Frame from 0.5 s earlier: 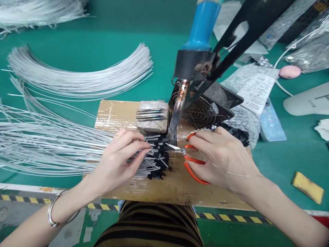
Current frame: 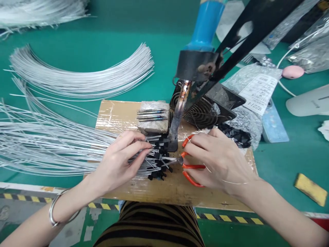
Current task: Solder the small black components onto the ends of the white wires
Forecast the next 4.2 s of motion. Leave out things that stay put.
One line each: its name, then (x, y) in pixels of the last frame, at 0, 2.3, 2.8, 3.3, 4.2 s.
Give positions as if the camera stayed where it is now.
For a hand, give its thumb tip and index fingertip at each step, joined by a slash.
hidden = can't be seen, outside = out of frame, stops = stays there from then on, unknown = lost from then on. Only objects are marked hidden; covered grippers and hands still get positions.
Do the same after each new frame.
red-handled scissors: (188, 166) hidden (300, 146) stops
thin silver solder wire: (226, 181) hidden hidden hidden (191, 199)
thin white wire strands: hidden (118, 92) (104, 75) (101, 164) (150, 172)
left hand: (146, 148)/(152, 150) (119, 92)/(119, 95) (108, 76)/(107, 81) (100, 162)/(88, 177) (158, 175)/(158, 183)

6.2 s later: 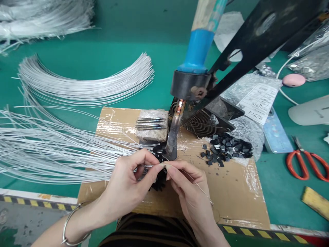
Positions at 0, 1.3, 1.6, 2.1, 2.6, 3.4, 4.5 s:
thin silver solder wire: (198, 186) (196, 186) (196, 187) (196, 187) (195, 187) (198, 185) (245, 207)
left hand: (159, 165)/(157, 174) (158, 163)/(157, 173) (158, 163)/(158, 174) (157, 162)/(157, 171) (157, 163)/(157, 173) (157, 164)/(158, 174) (154, 164)/(157, 168)
right hand: (166, 169)/(163, 168) (168, 165)/(165, 174) (168, 164)/(164, 169) (168, 164)/(163, 162) (167, 166)/(163, 166) (168, 167)/(162, 170) (210, 162)/(213, 162)

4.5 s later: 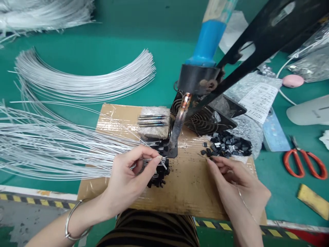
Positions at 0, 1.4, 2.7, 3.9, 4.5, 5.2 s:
thin silver solder wire: (244, 202) (235, 196) (208, 194) (207, 189) (203, 190) (204, 187)
thin white wire strands: (150, 159) (149, 158) (155, 164) (154, 160) (154, 155) (153, 152)
small black component: (209, 157) (198, 168) (170, 165) (170, 160) (170, 154) (169, 152)
left hand: (156, 160)/(159, 164) (155, 158)/(155, 164) (164, 165)/(163, 174) (164, 159)/(165, 166) (165, 153)/(165, 159) (163, 150)/(165, 156)
right hand: (211, 159)/(213, 160) (199, 169)/(199, 168) (174, 162)/(173, 163) (193, 163)/(180, 154) (185, 166)/(186, 176) (181, 163)/(186, 177)

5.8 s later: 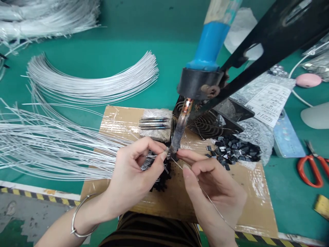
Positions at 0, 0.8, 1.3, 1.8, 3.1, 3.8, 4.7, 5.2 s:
thin silver solder wire: (207, 196) (205, 198) (202, 199) (200, 199) (198, 200) (195, 203) (195, 206) (195, 208)
right hand: (183, 168)/(188, 183) (182, 168)/(186, 183) (181, 169)/(183, 182) (181, 170)/(182, 181) (178, 170)/(179, 180) (180, 168)/(177, 177) stops

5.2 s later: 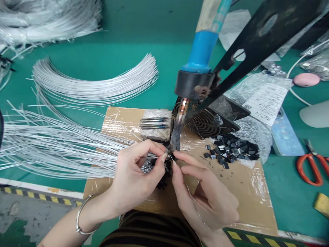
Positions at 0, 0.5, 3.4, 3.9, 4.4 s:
thin white wire strands: hidden hidden (111, 87) (113, 86) (113, 165)
left hand: (162, 157)/(164, 164) (163, 156)/(165, 163) (113, 89)/(112, 89) (119, 85)/(116, 88) (112, 165)/(102, 175)

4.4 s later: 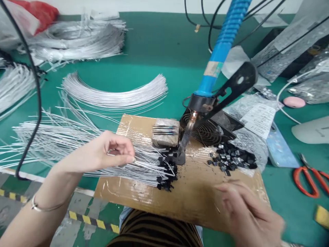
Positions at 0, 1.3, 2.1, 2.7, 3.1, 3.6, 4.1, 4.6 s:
thin silver solder wire: hidden (205, 203) (208, 191) (207, 190) (208, 189) (207, 189) stops
thin white wire strands: (134, 160) (166, 177) (164, 167) (164, 169) (164, 170) (165, 168) stops
left hand: (133, 159)/(126, 167) (173, 179)/(173, 189) (171, 166)/(171, 173) (172, 170)/(170, 178) (174, 170)/(171, 179) (171, 168)/(170, 176) stops

